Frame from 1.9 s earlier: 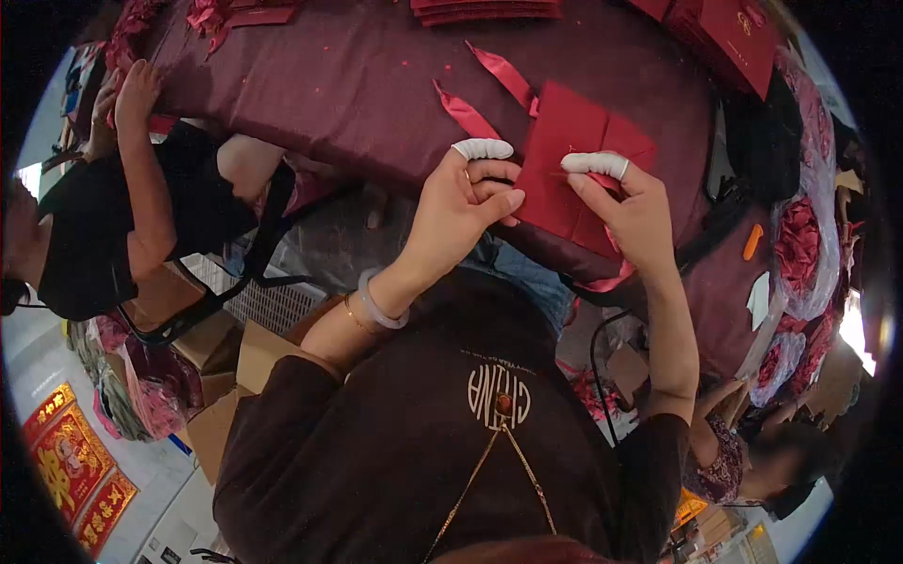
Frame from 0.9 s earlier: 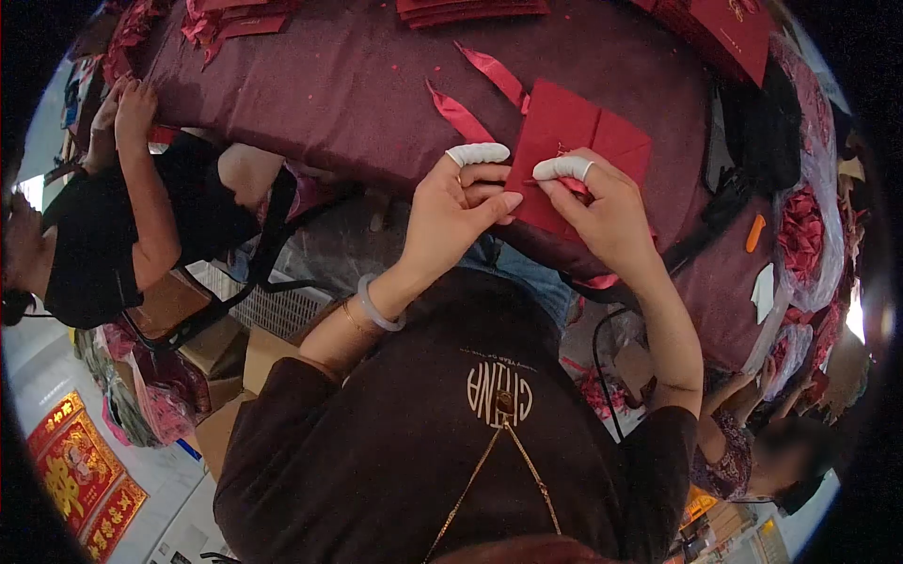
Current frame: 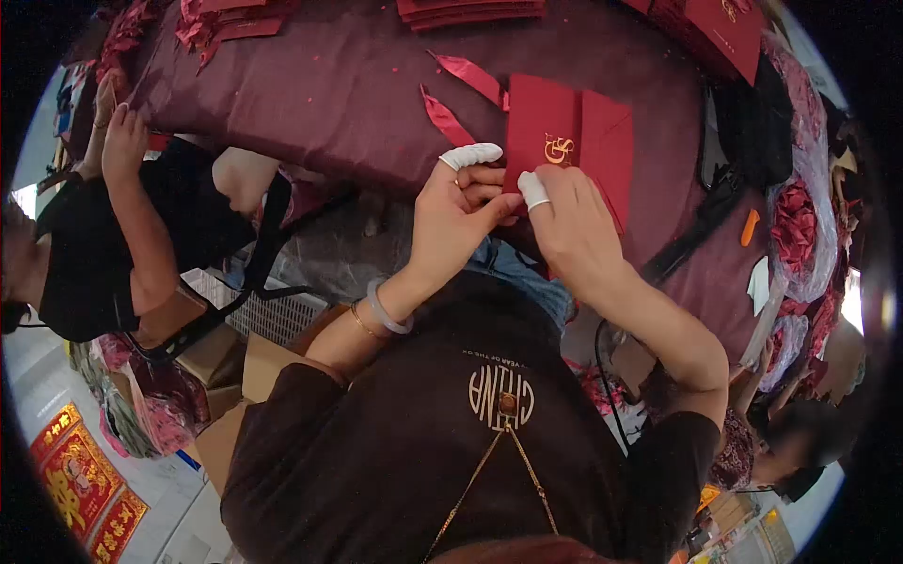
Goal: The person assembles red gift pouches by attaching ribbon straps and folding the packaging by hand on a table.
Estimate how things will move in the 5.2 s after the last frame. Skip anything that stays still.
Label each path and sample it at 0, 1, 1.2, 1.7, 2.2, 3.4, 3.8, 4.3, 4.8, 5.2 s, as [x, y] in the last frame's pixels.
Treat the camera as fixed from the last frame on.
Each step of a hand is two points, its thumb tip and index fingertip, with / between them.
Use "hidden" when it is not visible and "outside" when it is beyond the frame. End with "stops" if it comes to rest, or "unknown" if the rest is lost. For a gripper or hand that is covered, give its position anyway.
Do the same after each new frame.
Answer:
red paper gift bag: [567, 152] [569, 166] [570, 167] [572, 171] [577, 167] [595, 180] [596, 180] [590, 184] stops
red satin ribbon: hidden [560, 234] [556, 244] [549, 247] [540, 242] [558, 230] [559, 223] [562, 218] [558, 232] [560, 231]
left hand: [513, 198]/[494, 150] [495, 188]/[488, 161] [496, 190]/[492, 164] [498, 194]/[491, 163] [500, 196]/[491, 166] [508, 196]/[516, 162] [511, 194]/[540, 161] [502, 175]/[508, 161] [467, 146]/[479, 119] [483, 178]/[495, 146]
right hand: [536, 211]/[533, 181] [539, 181]/[536, 168] [535, 187]/[532, 176] [533, 193]/[531, 182] [517, 187]/[513, 172] [553, 196]/[557, 181] [551, 206]/[557, 179] [547, 219]/[544, 171] [550, 209]/[538, 173] [552, 207]/[542, 169]

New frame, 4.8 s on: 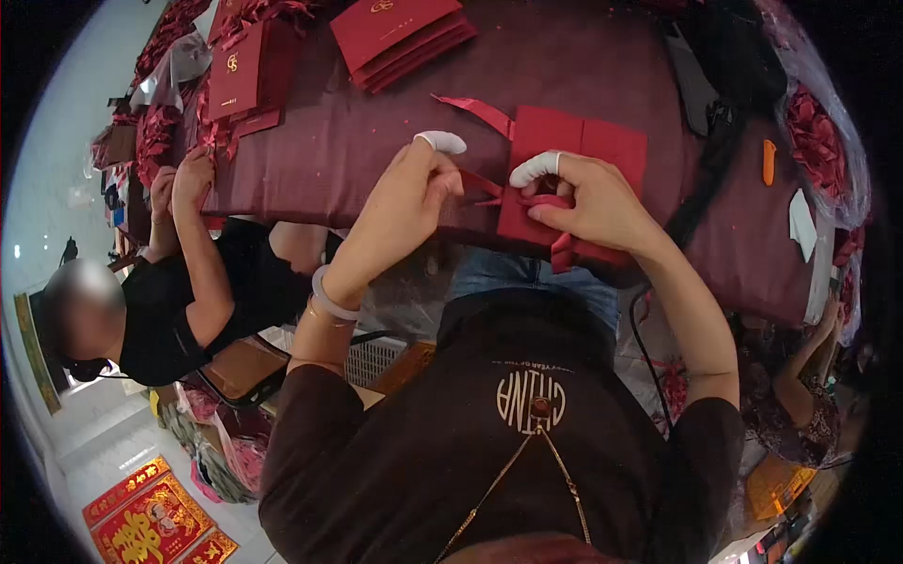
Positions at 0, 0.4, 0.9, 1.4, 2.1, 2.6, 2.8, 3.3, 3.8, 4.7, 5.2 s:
red satin ribbon: [556, 233] [559, 232] [561, 237] [544, 219] [563, 210] [584, 203] [583, 203] [581, 204] [586, 204] [633, 230] [611, 223]
left hand: [452, 179]/[455, 153] [477, 202]/[477, 171] [425, 174]/[421, 144] [510, 203]/[490, 168] [508, 207]/[506, 183] [500, 205]/[492, 185] [497, 213]/[485, 190] [460, 194]/[451, 162] [536, 159]/[489, 105] [543, 164]/[518, 125] [526, 164]/[513, 133]
right hand: [543, 214]/[523, 183] [542, 211]/[524, 178] [551, 219]/[521, 178] [550, 181]/[539, 155] [556, 216]/[559, 190] [613, 205]/[605, 176] [615, 204]/[611, 175] [601, 214]/[602, 183] [620, 207]/[610, 182] [713, 251]/[724, 236] [665, 156]/[646, 118]

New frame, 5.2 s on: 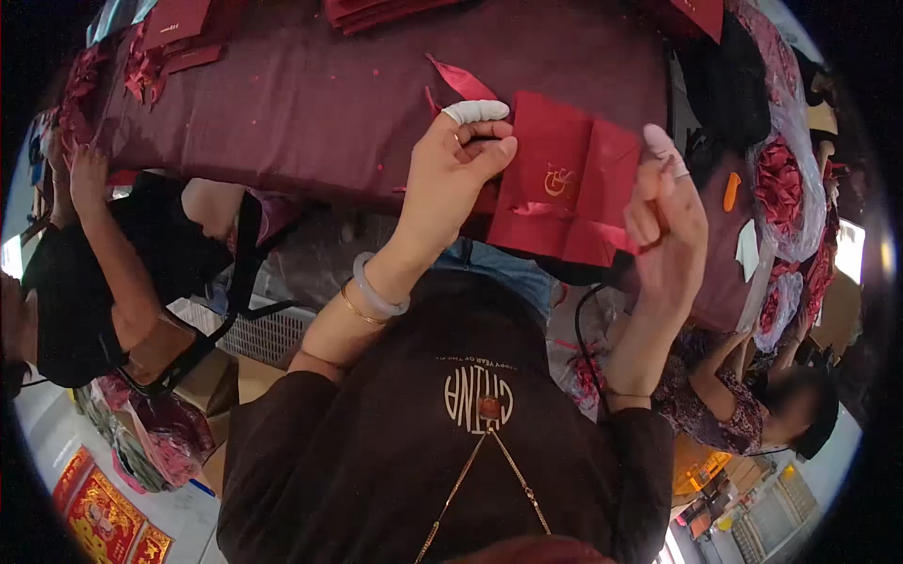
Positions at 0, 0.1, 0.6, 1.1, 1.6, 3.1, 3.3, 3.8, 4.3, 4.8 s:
red paper gift bag: [567, 179] [562, 175] [559, 174] [556, 167] [555, 163] [567, 171] [565, 173] [574, 180] [574, 186] [575, 199]
red satin ribbon: [593, 226] [602, 220] [583, 203] [551, 193] [552, 187] [554, 188] [554, 190] [546, 200] [558, 186] [585, 183]
left hand: [509, 147]/[499, 110] [510, 146]/[500, 108] [502, 145]/[493, 101] [504, 145]/[490, 103] [506, 143]/[486, 96] [525, 156]/[506, 103] [524, 154]/[504, 103] [520, 151]/[499, 99] [509, 159]/[502, 108] [504, 155]/[521, 121]
right hand: [669, 177]/[647, 133] [620, 156]/[602, 132] [570, 133]/[565, 107] [568, 135]/[566, 121] [556, 124]/[555, 105] [549, 131]/[548, 118] [549, 137]/[554, 129] [545, 149]/[542, 134] [545, 146]/[548, 116] [588, 142]/[560, 123]

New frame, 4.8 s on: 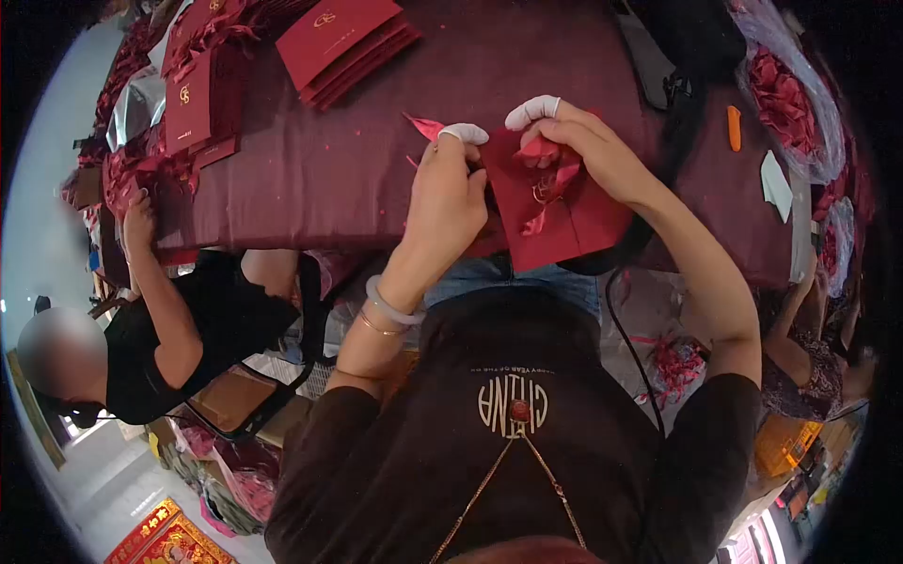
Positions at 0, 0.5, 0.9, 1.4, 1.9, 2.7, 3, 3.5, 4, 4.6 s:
red paper gift bag: [553, 190] [551, 196] [550, 190] [550, 191] [549, 192] [552, 190] [548, 169] [543, 170] stops
red satin ribbon: [559, 172] [556, 182] [539, 171] [526, 168] [525, 190] [531, 189] [529, 172] [530, 176] [522, 171] [520, 179]
left hand: [477, 171]/[478, 136] [472, 173]/[470, 145] [418, 191]/[421, 159] [393, 166]/[384, 137] [402, 159]/[397, 124] [467, 274]/[432, 255] [480, 278]/[456, 255] [423, 251]/[385, 222] [426, 208]/[411, 191] [423, 212]/[410, 199]
right hand: [544, 132]/[515, 124] [545, 146]/[516, 104] [564, 147]/[518, 103] [550, 140]/[522, 111] [532, 163]/[511, 130] [534, 152]/[510, 125] [527, 140]/[497, 107] [527, 137]/[513, 93] stops

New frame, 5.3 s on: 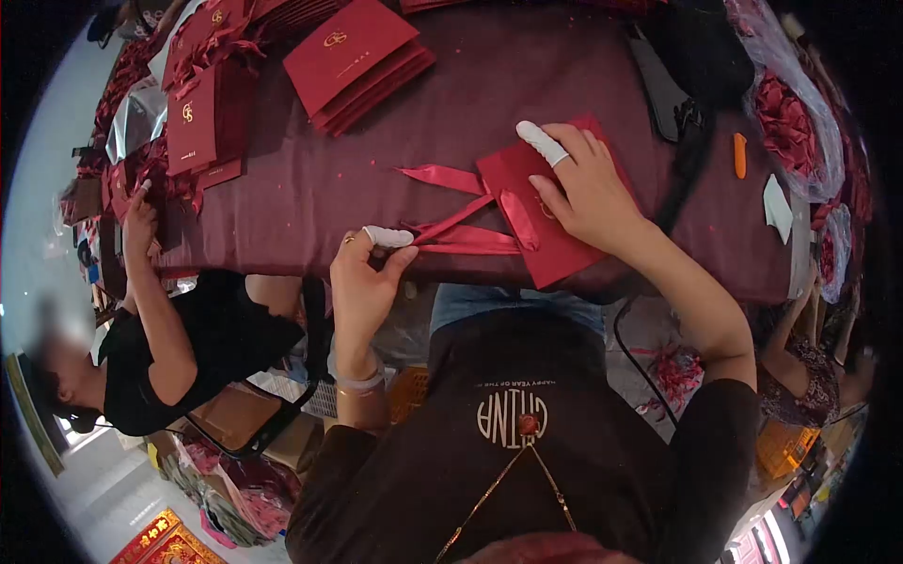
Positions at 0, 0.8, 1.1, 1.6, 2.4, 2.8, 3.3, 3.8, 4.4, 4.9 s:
red paper gift bag: [556, 200] [562, 200] [641, 80] outside stops
red satin ribbon: [519, 219] [519, 218] [549, 75] outside stops
red paper gift bag: [348, 52] [348, 52] [348, 52] [348, 52] [349, 50] [337, 60] [554, 153] [559, 159] stops
red satin ribbon: hidden hidden hidden hidden hidden hidden hidden hidden [843, 160] [854, 261]
left hand: [410, 249]/[400, 238] [422, 251]/[415, 234] [362, 192]/[336, 147] [408, 193]/[399, 180] [366, 98]/[359, 66] [339, 108]/[341, 77] [580, 274]/[595, 241] [386, 314]/[382, 303] [533, 302]/[534, 293] [536, 292]/[535, 275]
right hand: [541, 179]/[530, 129] [562, 301]/[545, 210] [678, 107]/[675, 66] outside [686, 112]/[695, 72] [687, 108]/[696, 70] [796, 157]/[815, 132] [813, 182]/[821, 172] unknown

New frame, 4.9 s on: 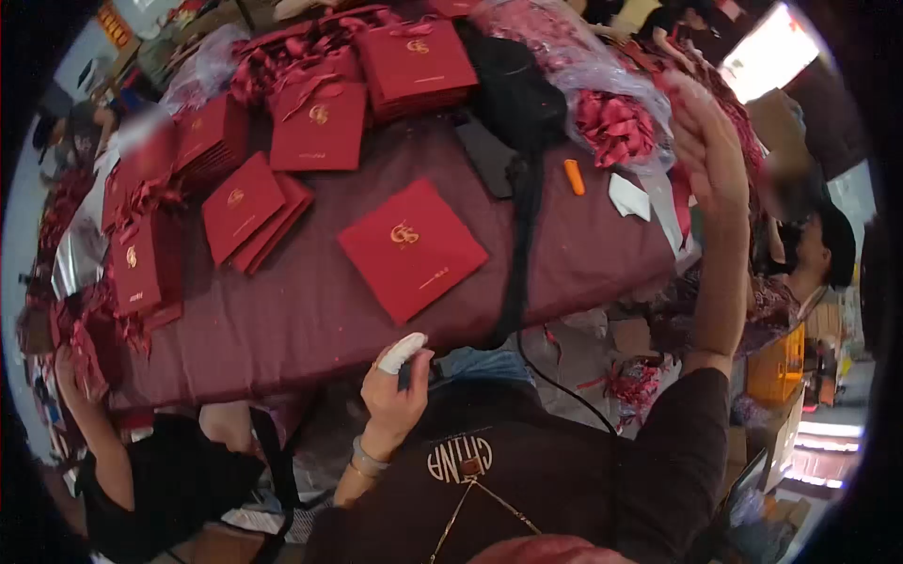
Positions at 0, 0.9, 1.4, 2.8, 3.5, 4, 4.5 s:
red paper gift bag: [413, 250] [400, 267] [410, 291] stops
red satin ribbon: [680, 183] [455, 281] [420, 282] [421, 275] [419, 283] stops
left hand: [425, 355]/[416, 340] [388, 281]/[348, 255] [373, 311]/[346, 282] [364, 324]/[356, 296] [364, 327]/[357, 300] [365, 327]/[353, 326] [364, 327]/[361, 323]
right hand: [687, 95]/[667, 80] [454, 272]/[451, 272] [419, 286]/[411, 278] [427, 280]/[418, 270] [423, 285]/[415, 279] stops

